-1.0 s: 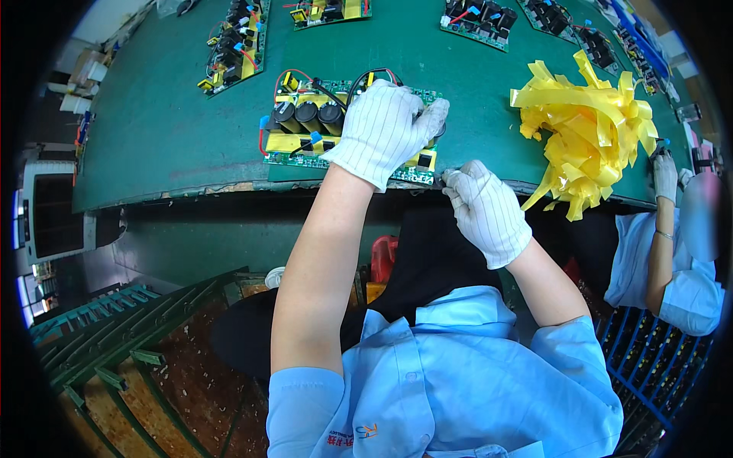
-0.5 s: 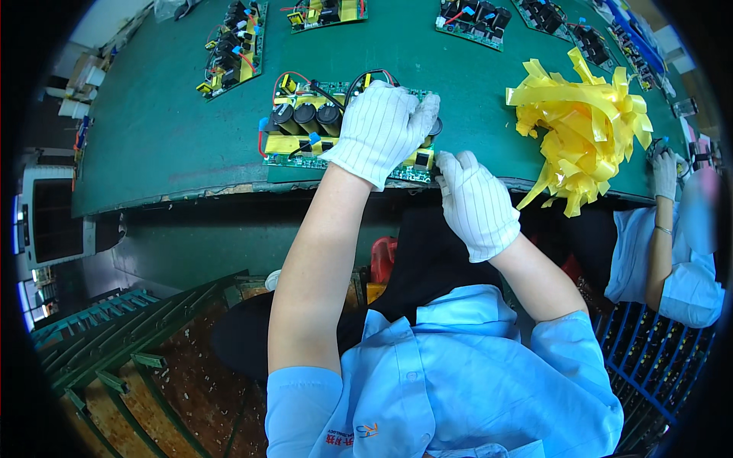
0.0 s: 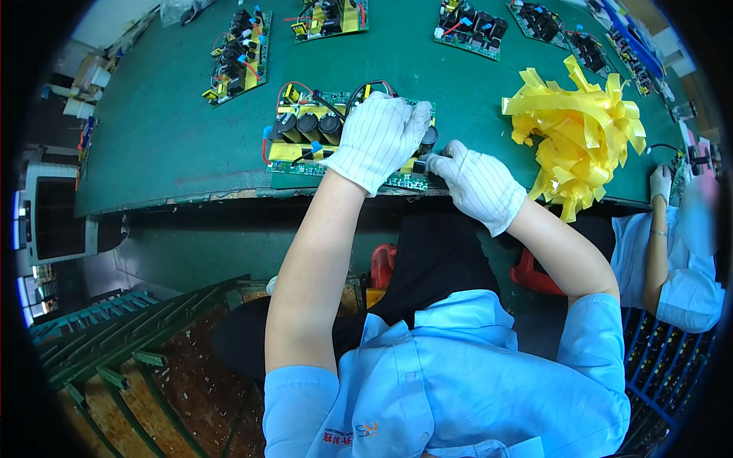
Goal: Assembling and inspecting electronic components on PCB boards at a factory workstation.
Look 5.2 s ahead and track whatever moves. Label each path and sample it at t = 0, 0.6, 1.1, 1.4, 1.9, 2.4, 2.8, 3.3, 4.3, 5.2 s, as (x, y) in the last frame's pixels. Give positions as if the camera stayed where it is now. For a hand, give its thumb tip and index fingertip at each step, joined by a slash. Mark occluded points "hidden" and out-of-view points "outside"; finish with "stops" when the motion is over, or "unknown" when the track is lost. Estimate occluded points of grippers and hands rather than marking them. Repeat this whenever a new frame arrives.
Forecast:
green circuit board with black capacitors: (347, 139) (351, 140) (346, 139) (349, 133) (352, 136) (353, 138) (357, 134) (360, 132) (360, 145) (356, 142)
yellow tape strip: (323, 152) (323, 152) (323, 152) (323, 152) (357, 150) (347, 123) (362, 128) (369, 111) (307, 84) (617, 125)
metal tweezers: (423, 165) (419, 167) hidden hidden hidden hidden hidden hidden (376, 140) hidden
left hand: (428, 110)/(407, 126) (421, 110)/(411, 118) (389, 91)/(407, 90) (396, 159)/(374, 133) (391, 172)/(376, 161) (401, 190)/(379, 155) (340, 158)/(319, 128) (351, 158)/(347, 136) (332, 158)/(302, 136) (290, 184)/(258, 171)
right hand: (452, 177)/(430, 163) (443, 168)/(426, 156) (418, 155)/(412, 143) (430, 145)/(412, 133) (404, 127)/(382, 118) (368, 92)/(344, 87) (395, 85)/(377, 82) (393, 73)/(378, 67) (324, 51)/(311, 37) (635, 146)/(626, 119)

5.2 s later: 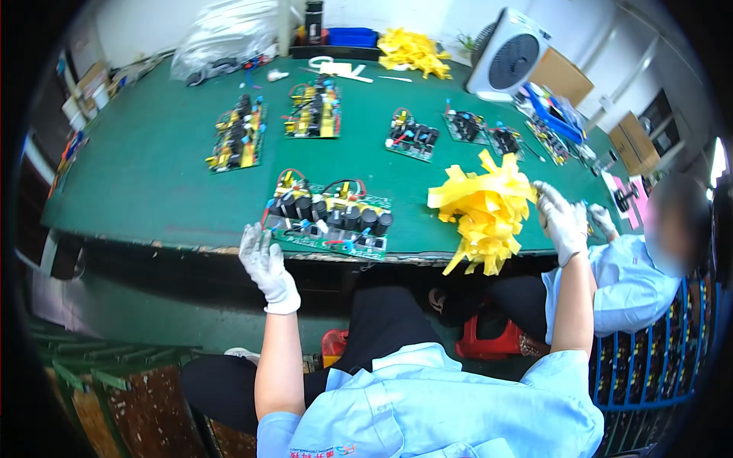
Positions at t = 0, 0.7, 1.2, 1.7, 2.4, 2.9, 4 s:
green circuit board with black capacitors: (329, 220) (333, 221) (330, 225) (327, 236) (321, 191) stops
metal tweezers: hidden (451, 287) (411, 252) (375, 260) hidden hidden hidden
left hand: (275, 246)/(250, 231) (373, 219)/(356, 207) (321, 251)/(329, 192) (337, 274)/(328, 216) (306, 188)/(306, 167) (313, 179)/(305, 169) (315, 167)/(297, 168)
right hand: (542, 202)/(534, 186) (448, 297)/(455, 276) (408, 255)/(419, 227) (383, 265)/(374, 239) (327, 178)/(327, 162) (321, 177)/(326, 169) (323, 165)/(326, 160)

